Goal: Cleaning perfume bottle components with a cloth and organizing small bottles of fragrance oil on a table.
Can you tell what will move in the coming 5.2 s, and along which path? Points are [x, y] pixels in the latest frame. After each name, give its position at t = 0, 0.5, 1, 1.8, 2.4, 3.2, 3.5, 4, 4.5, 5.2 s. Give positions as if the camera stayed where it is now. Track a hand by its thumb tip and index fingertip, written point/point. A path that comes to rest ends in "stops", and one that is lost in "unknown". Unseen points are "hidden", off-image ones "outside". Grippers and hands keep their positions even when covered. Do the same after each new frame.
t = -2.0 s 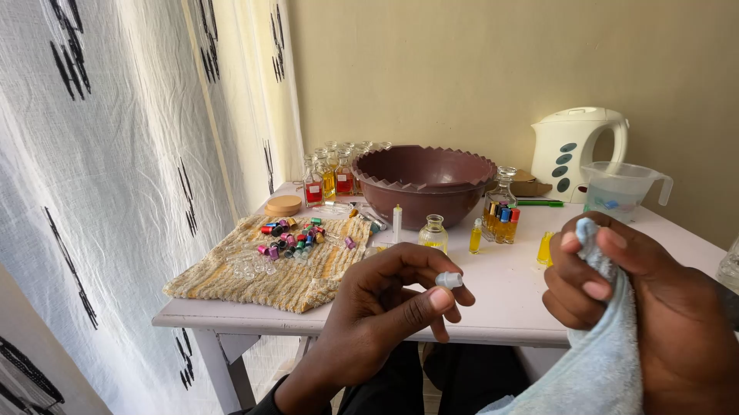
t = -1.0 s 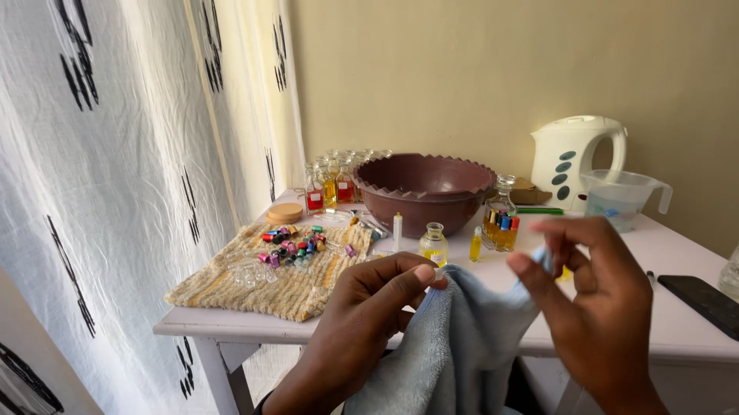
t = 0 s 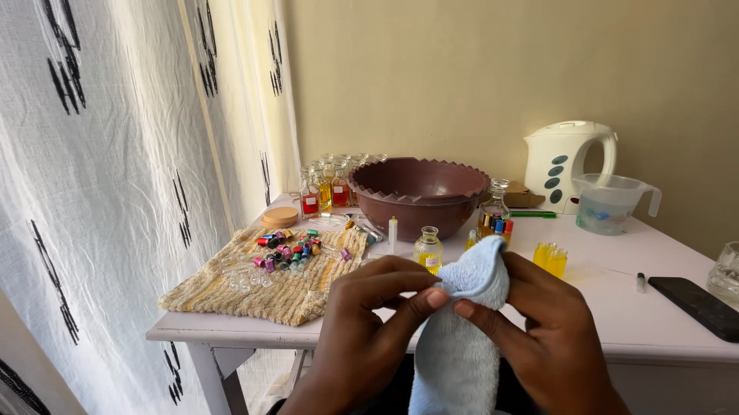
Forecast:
light blue cloth: [462, 329] [464, 334] [472, 336] [461, 337] [474, 340] [471, 338] [473, 330] [462, 328] [455, 328] [458, 336]
translucent roller ball insert: [440, 286] [449, 299] [454, 301] hidden hidden [438, 287] [430, 283] hidden hidden hidden
left hand: [445, 292]/[445, 292] [451, 302]/[459, 305] [457, 312]/[456, 291] [433, 307]/[441, 293] [446, 312]/[455, 310] [432, 291]/[447, 275] [418, 277]/[435, 292] [446, 299]/[434, 322] [443, 293]/[431, 319] [435, 288]/[450, 316]
right hand: [459, 306]/[456, 289] [462, 310]/[475, 297] [463, 309]/[464, 289] [452, 314]/[454, 307] [473, 309]/[461, 291] [473, 306]/[457, 284] [474, 298]/[472, 286] [454, 313]/[453, 293] [448, 307]/[449, 282] [459, 276]/[444, 281]

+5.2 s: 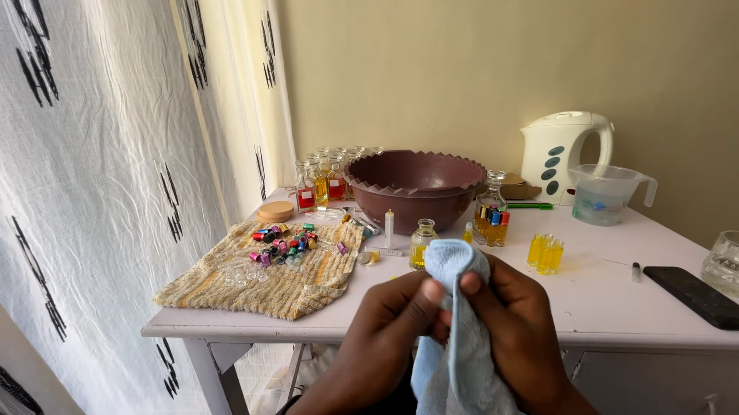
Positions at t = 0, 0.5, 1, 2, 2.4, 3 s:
light blue cloth: [462, 334] [446, 334] [452, 321] [445, 328] [449, 334] [468, 346]
left hand: [439, 287]/[454, 315] [425, 273]/[437, 310] [445, 302]/[447, 326] [434, 293]/[436, 339] [425, 276]/[450, 303] [435, 287]/[440, 330]
right hand: [463, 274]/[447, 278] [439, 304]/[432, 284] [441, 324]/[448, 318] [442, 290]/[441, 301] [443, 297]/[433, 284] [461, 319]/[468, 308]

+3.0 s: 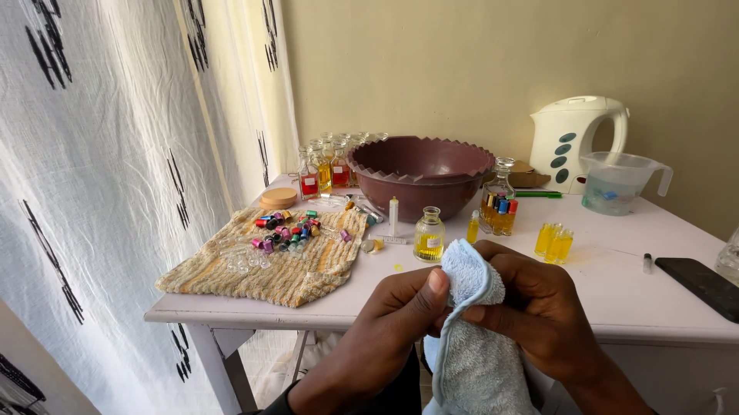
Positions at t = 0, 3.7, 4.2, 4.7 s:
light blue cloth: [473, 340] hidden hidden [489, 322]
left hand: [441, 279]/[445, 323] [452, 282]/[423, 317] [440, 267]/[415, 304] [415, 280]/[431, 314]

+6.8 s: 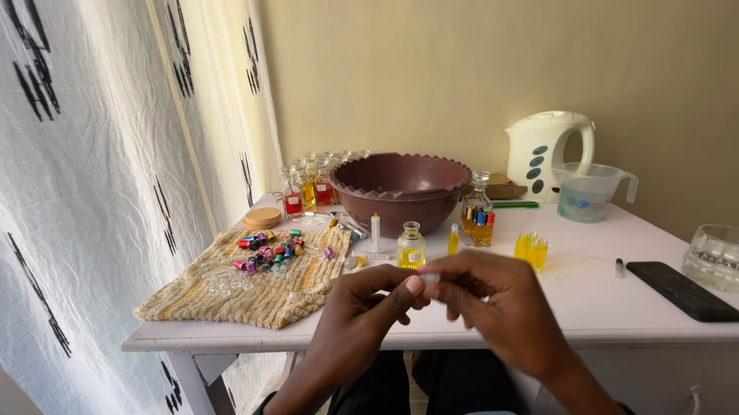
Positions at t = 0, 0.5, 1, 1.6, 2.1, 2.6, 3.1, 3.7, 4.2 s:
translucent roller ball insert: [430, 279] [515, 216] [525, 229] [522, 231] [520, 233] [479, 239] [407, 275] stops
small vial of yellow oil: [521, 247] [521, 247] [521, 247] [521, 247] [518, 250] [472, 256] [399, 290] [386, 292] [390, 297]
left hand: [421, 282]/[434, 292] [421, 286]/[418, 301] [415, 286]/[414, 300] [420, 291]/[421, 304] [423, 294]/[423, 305] [437, 319]/[435, 303] [414, 300]/[405, 290] stops
right hand: [430, 288]/[423, 272] [515, 218]/[523, 218] [528, 234]/[524, 231] [526, 236]/[522, 233] [521, 238]/[524, 235] [476, 247]/[477, 238] [405, 285]/[405, 279] [403, 272]/[405, 273] [400, 275]/[411, 279]

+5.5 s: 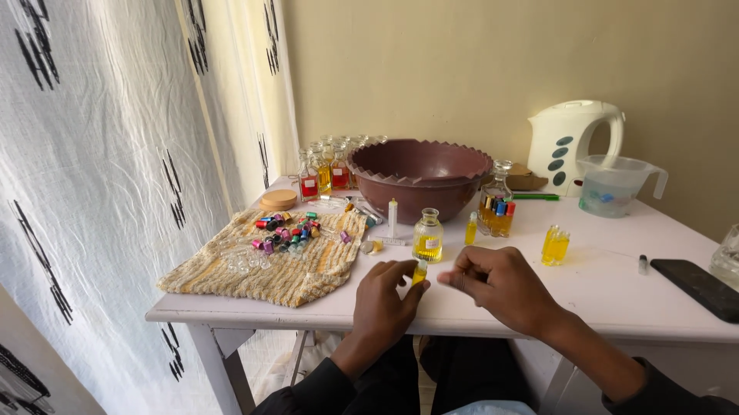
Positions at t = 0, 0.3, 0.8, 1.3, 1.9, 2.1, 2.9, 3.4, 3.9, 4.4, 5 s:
translucent roller ball insert: [421, 265] [425, 269] [424, 270] [424, 266] [441, 265] [477, 224] [481, 216] stops
small vial of yellow oil: [418, 277] [421, 280] [424, 281] [425, 280] [440, 278] [477, 239] [480, 230] stops
left hand: [427, 286]/[418, 271] [432, 284]/[420, 269] [430, 287]/[421, 278] [437, 286]/[422, 276] [441, 282]/[438, 272] [438, 278]/[435, 279] [439, 284]/[435, 292] [438, 284]/[434, 293] [435, 284]/[432, 286] [416, 271]/[407, 276] [398, 251]/[398, 278]
right hand: [442, 276]/[459, 287] [445, 257]/[462, 283] [422, 256]/[422, 262] [439, 268]/[439, 274] [434, 297]/[434, 283] [465, 257]/[473, 247] [470, 242]/[482, 233] [472, 246]/[484, 230] [463, 244]/[483, 257] [431, 277]/[459, 294] [464, 267]/[467, 263]

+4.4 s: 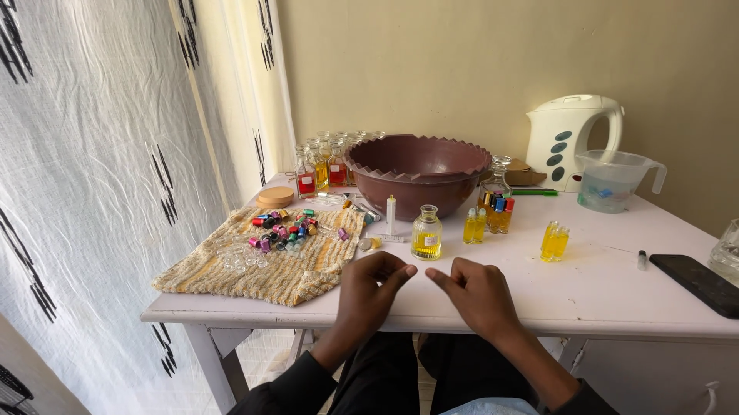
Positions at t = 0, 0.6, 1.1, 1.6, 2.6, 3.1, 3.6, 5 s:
translucent roller ball insert: hidden hidden hidden hidden hidden hidden [408, 257] [423, 277]
left hand: [414, 268]/[405, 274] [396, 249]/[396, 276] [321, 208]/[324, 220] [285, 251]/[295, 240] [285, 260]/[287, 253] [294, 217]/[298, 208] [410, 263]/[408, 252] [425, 282]/[423, 273]
right hand: [429, 274]/[457, 291] [462, 264]/[465, 260] [468, 273]/[466, 271] [466, 278]/[464, 275] [463, 279]/[462, 277] [462, 275]/[460, 266] [461, 270]/[465, 238] outside

